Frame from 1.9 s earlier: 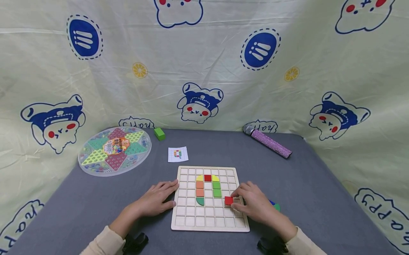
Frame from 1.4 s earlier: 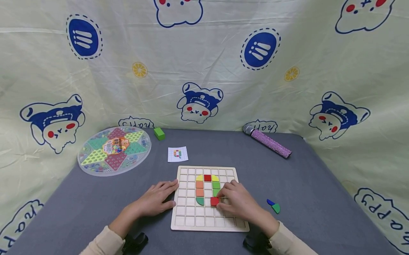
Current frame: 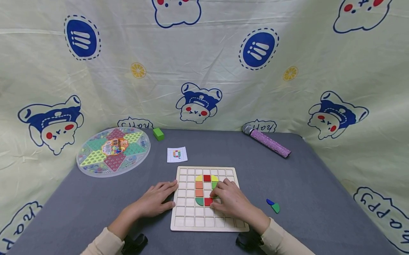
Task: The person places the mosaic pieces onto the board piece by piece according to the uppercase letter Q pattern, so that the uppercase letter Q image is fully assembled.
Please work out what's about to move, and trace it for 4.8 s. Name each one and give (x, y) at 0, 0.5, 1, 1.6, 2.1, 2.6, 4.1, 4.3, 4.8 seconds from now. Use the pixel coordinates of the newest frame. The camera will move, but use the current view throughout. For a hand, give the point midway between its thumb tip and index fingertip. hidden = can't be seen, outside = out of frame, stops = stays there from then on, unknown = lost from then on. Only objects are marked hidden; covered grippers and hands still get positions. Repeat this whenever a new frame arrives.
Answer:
right hand: (218, 201) (222, 199) (236, 197) (260, 199) (273, 202) (278, 206) (277, 212) (276, 212) (272, 210)

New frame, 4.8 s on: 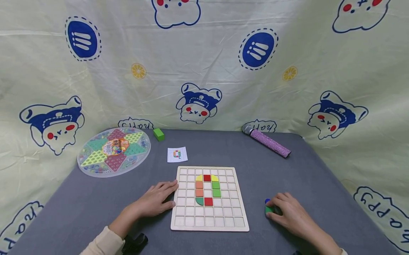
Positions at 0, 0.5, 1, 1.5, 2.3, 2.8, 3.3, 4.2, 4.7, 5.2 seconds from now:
green quarter-circle mosaic tile: (268, 210) (248, 203) (230, 201) (221, 201) (217, 201) stops
right hand: (272, 209) (253, 202) (235, 200) (226, 200) (222, 200) (222, 200) (224, 199) (255, 198) (269, 199) (272, 200)

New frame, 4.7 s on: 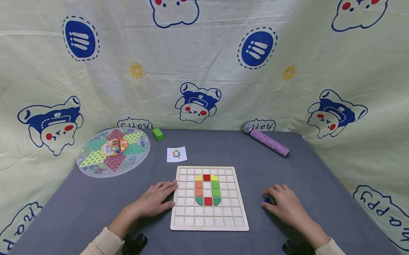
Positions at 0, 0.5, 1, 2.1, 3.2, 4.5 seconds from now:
small blue mosaic tile: (267, 200) (267, 201) (267, 201) (264, 200) (226, 204) hidden
right hand: (268, 198) (272, 199) (273, 200) (270, 199) (234, 204) unknown

